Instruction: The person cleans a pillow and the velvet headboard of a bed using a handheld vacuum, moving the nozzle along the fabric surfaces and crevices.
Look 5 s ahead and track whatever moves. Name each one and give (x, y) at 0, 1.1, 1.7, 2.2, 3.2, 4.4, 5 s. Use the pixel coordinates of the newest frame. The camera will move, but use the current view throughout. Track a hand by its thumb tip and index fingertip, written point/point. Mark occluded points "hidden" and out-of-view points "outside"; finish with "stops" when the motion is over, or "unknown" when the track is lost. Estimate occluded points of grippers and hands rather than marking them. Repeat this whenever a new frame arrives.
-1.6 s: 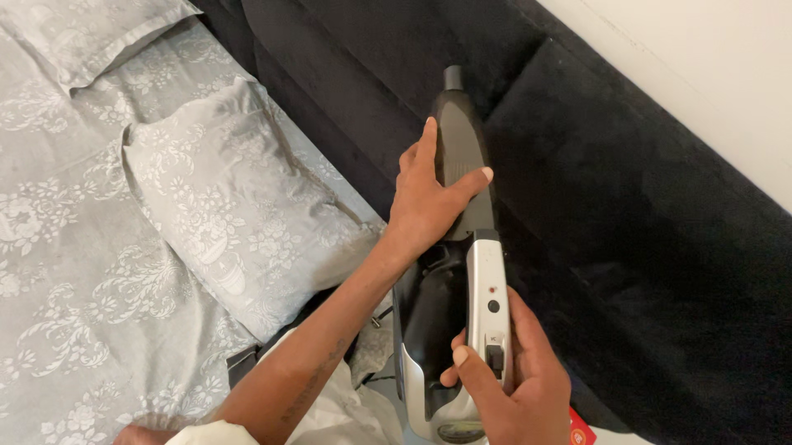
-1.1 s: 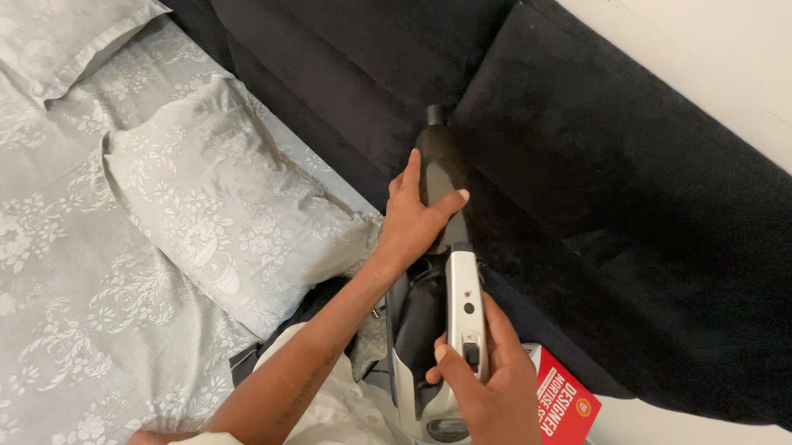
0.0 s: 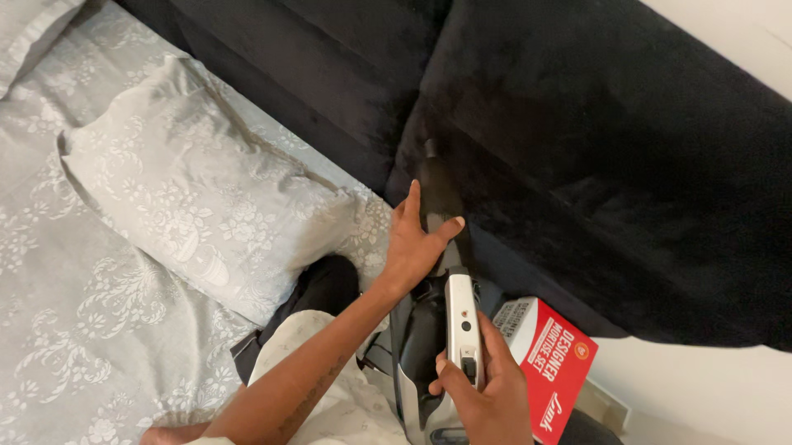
black and silver handheld vacuum: (439, 297) (489, 359) (458, 333) (409, 263) (271, 95) (180, 19) (188, 42)
left hand: (460, 224)/(411, 182) (532, 299)/(493, 243) (484, 272)/(446, 228) (412, 196)/(366, 173) (249, 38)/(212, 33) outside outside
right hand: (441, 359)/(467, 307) (484, 417)/(506, 380) (453, 386)/(474, 347) (419, 314)/(434, 268) (273, 110)/(281, 88) (170, 14)/(171, 7) (174, 36)/(177, 32)

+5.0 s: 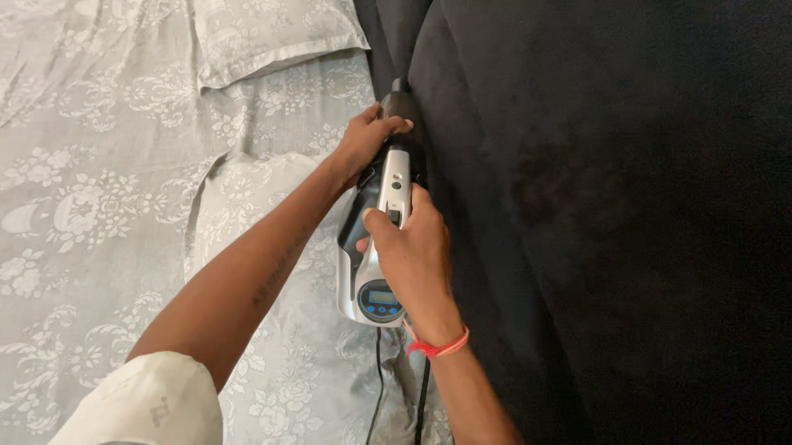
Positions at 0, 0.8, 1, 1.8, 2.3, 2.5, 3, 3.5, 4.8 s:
black and silver handheld vacuum: (386, 198) (379, 214) (382, 209) (372, 223) (364, 252) (365, 269) (369, 326) (369, 415) outside
left hand: (405, 124)/(391, 108) (395, 158)/(378, 144) (397, 153)/(392, 144) (384, 174)/(368, 166) (381, 201)/(366, 190) (385, 216)/(367, 201) (393, 261)/(374, 239) (401, 331)/(380, 294) outside
right hand: (369, 211)/(379, 197) (364, 220)/(371, 211) (365, 211)/(371, 204) (352, 224)/(361, 217) (347, 255)/(357, 249) (347, 278)/(356, 269) (347, 350)/(362, 326) outside/(379, 418) outside

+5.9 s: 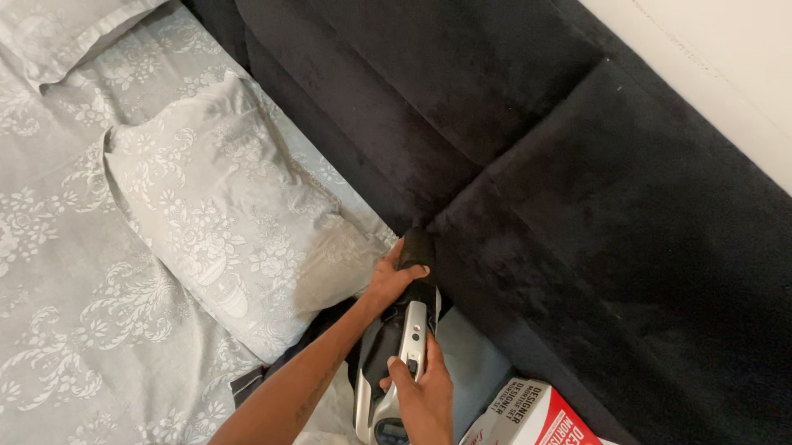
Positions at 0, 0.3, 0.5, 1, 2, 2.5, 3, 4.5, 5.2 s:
black and silver handheld vacuum: (402, 336) (404, 337) (405, 331) (404, 319) (379, 250) (351, 207) (332, 162) (277, 52) (293, 47)
left hand: (424, 270)/(406, 238) (428, 266)/(406, 231) (429, 263)/(401, 228) (427, 245)/(392, 207) (393, 181)/(356, 150) (362, 144)/(328, 120) (334, 106)/(301, 94) outside outside
right hand: (393, 355)/(418, 330) (395, 361)/(421, 331) (396, 362)/(422, 326) (395, 363)/(421, 315) (372, 299)/(393, 252) (346, 241)/(367, 204) (326, 177)/(341, 154) (273, 51)/(275, 37) (288, 52)/(291, 34)

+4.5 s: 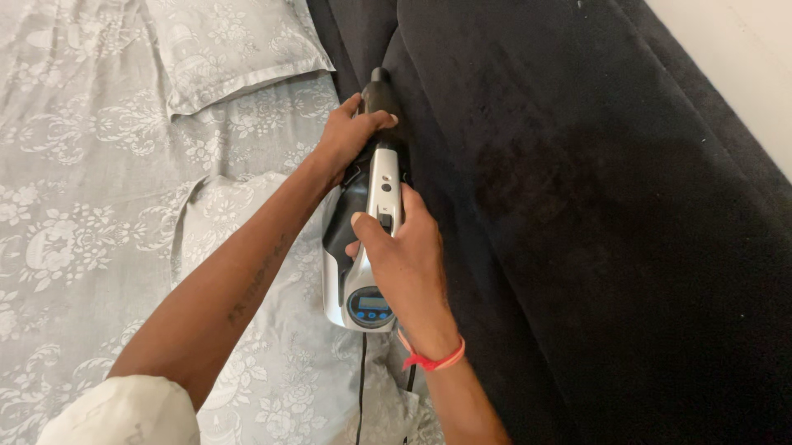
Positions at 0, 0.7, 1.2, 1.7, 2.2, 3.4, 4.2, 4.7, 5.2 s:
black and silver handheld vacuum: (370, 198) (391, 207) (396, 268) (432, 369) outside outside outside hidden hidden
left hand: (390, 121)/(359, 97) (415, 122)/(380, 90) (428, 168)/(391, 130) (470, 253)/(417, 198) (562, 403)/(476, 295) outside outside unknown
right hand: (358, 217)/(371, 191) (376, 239)/(393, 202) (387, 322)/(403, 272) outside/(457, 375) outside unknown

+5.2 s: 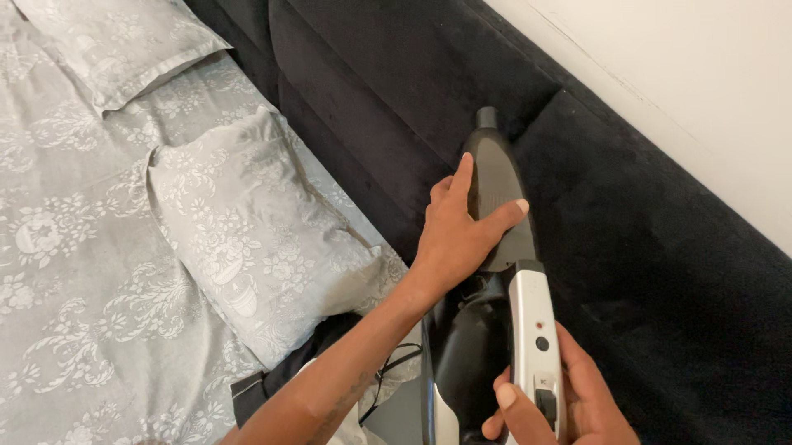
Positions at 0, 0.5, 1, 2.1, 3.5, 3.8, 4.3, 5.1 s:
black and silver handheld vacuum: (493, 287) (475, 229) (450, 183) (410, 128) (333, 70) (316, 67) (304, 74) (294, 89)
left hand: (522, 210)/(463, 158) (488, 148)/(428, 111) (458, 103)/(400, 76) (408, 46)/(355, 28) (328, 12)/outside (312, 15)/(276, 1) (301, 28)/(271, 18) (291, 50)/(267, 45)
right hand: (507, 380)/(544, 324) (501, 306)/(527, 260) (474, 244)/(499, 204) (431, 171)/(453, 136) (340, 77)/(342, 60) (320, 68)/(321, 53) (306, 70)/(307, 59) (293, 79)/(295, 72)

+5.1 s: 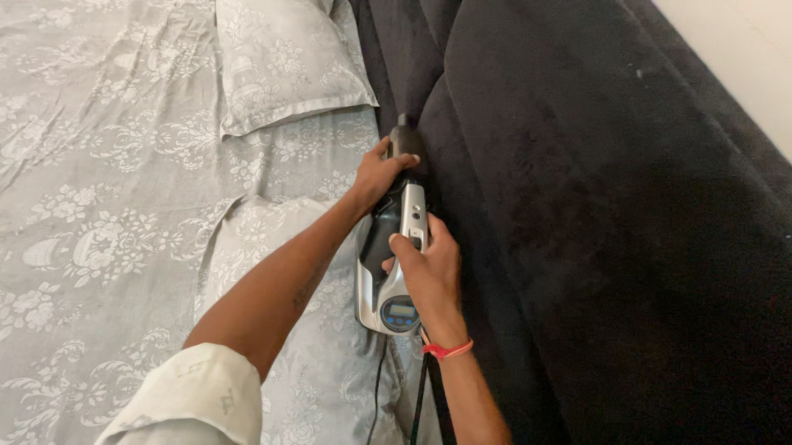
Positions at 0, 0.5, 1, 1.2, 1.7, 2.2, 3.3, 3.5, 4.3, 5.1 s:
black and silver handheld vacuum: (396, 222) (394, 244) (393, 265) (391, 284) (386, 394) outside outside outside outside outside
left hand: (414, 158)/(387, 137) (407, 190)/(387, 173) (405, 215)/(383, 198) (405, 230)/(382, 212) (406, 318)/(379, 283) outside/(387, 396) outside outside outside outside
right hand: (394, 237)/(403, 214) (392, 255)/(400, 236) (390, 278)/(396, 260) (389, 299)/(397, 278) (374, 435)/(387, 422) outside unknown

